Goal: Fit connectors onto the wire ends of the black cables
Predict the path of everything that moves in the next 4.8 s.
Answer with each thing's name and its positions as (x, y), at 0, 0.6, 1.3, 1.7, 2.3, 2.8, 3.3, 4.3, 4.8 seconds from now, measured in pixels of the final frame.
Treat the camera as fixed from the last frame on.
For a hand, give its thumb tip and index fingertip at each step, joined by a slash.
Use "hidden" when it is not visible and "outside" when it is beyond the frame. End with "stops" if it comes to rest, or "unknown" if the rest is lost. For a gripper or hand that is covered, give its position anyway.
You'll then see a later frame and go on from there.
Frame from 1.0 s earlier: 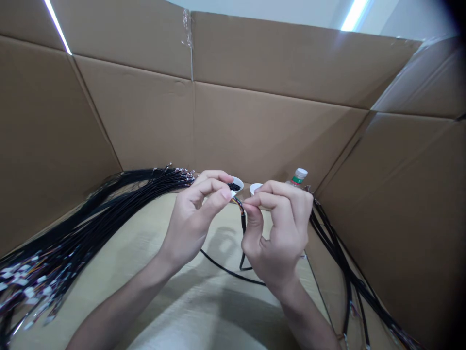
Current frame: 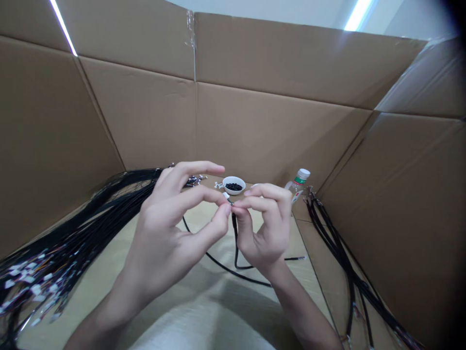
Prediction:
black cable with white connector: (236, 262) (229, 262) (249, 295) (228, 253) (233, 269) (235, 279) (237, 289) (234, 284) (232, 290)
left hand: (225, 203)/(228, 207) (220, 197)/(220, 201) (224, 223)/(232, 223) (221, 207)/(225, 208) (223, 199)/(224, 200) (224, 215)/(220, 234) (234, 210)/(230, 230) (238, 199)/(237, 219) (239, 197)/(236, 215)
right hand: (242, 202)/(237, 205) (225, 204)/(226, 210) (224, 225)/(227, 237) (221, 212)/(225, 215) (225, 221)/(231, 232) (229, 225)/(236, 234) (237, 231)/(245, 239) (239, 218)/(246, 229) (237, 214)/(246, 222)

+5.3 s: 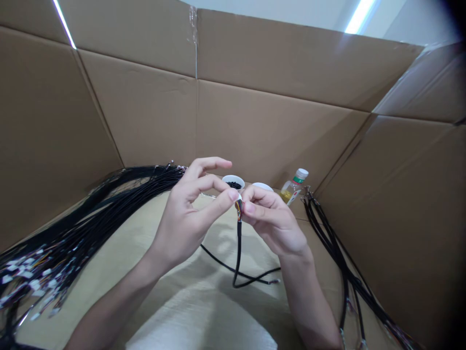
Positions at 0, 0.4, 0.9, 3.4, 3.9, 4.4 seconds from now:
black cable with white connector: (234, 284) (238, 286) (237, 281) (245, 273) (228, 260) (244, 262)
right hand: (240, 206)/(246, 214) (243, 203)/(249, 213) (242, 198)/(248, 211) (244, 192)/(242, 204) (234, 195)/(232, 204) (241, 218)/(222, 214)

